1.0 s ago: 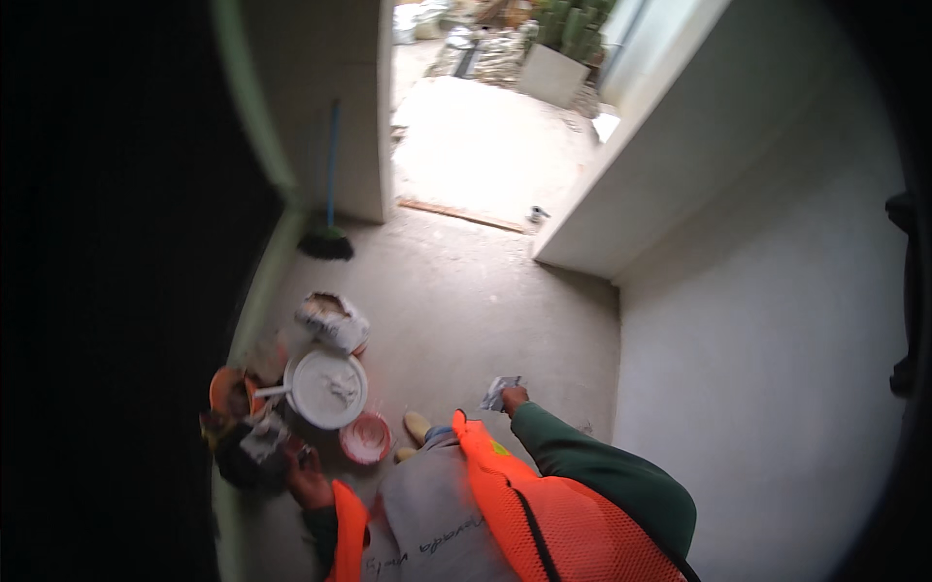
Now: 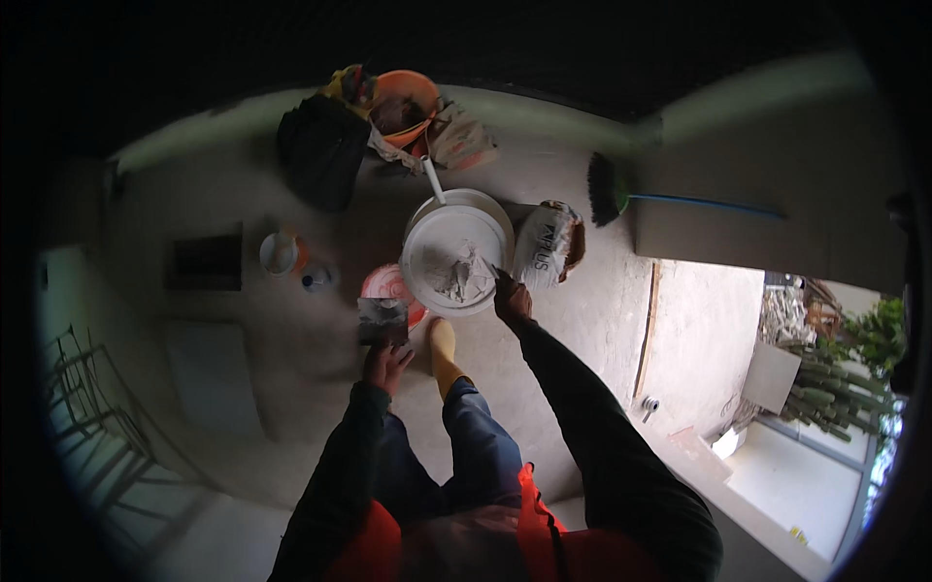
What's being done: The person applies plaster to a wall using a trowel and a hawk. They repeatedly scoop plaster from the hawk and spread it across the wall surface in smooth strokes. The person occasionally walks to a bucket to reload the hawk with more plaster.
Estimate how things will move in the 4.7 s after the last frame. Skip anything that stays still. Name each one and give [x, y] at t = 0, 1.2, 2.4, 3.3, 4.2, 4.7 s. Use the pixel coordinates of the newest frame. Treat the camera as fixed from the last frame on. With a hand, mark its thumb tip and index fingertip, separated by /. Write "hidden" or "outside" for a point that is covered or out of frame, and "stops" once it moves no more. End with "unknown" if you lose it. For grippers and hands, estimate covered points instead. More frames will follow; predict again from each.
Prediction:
flat metal plastering spatula: [383, 320] [418, 304] [477, 306] [452, 323] [144, 509] [140, 535]
flat metal plastering spatula: [488, 275] [485, 304] [557, 321] [637, 329] [102, 492] [131, 466]
left hand: [384, 337]/[388, 327] [423, 315]/[427, 312] [465, 324]/[477, 287] [437, 405]/[430, 311] [173, 539]/[142, 500] [157, 555]/[140, 532]
right hand: [499, 278]/[496, 268] [488, 302]/[482, 300] [552, 352]/[555, 338] [645, 358]/[627, 347] unknown

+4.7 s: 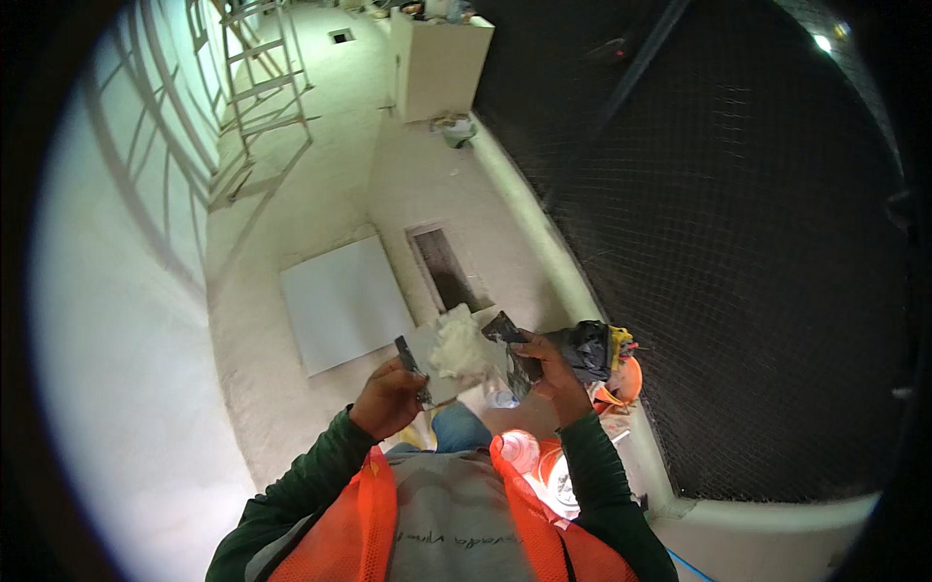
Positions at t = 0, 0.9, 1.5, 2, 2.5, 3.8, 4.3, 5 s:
flat metal plastering spatula: [441, 358] [423, 125] [394, 54] [396, 43] [393, 5] outside stops
flat metal plastering spatula: [508, 354] [467, 132] [444, 64] [410, 31] [412, 5] outside outside outside
left hand: [414, 377]/[433, 353] [422, 138]/[421, 127] [401, 65]/[398, 57] [395, 52]/[397, 49] [400, 10]/[398, 7] outside stops
right hand: [515, 347]/[501, 335] [467, 134]/[465, 130] [450, 65]/[449, 66] [416, 30]/[413, 33] [418, 5]/[416, 6] outside outside outside

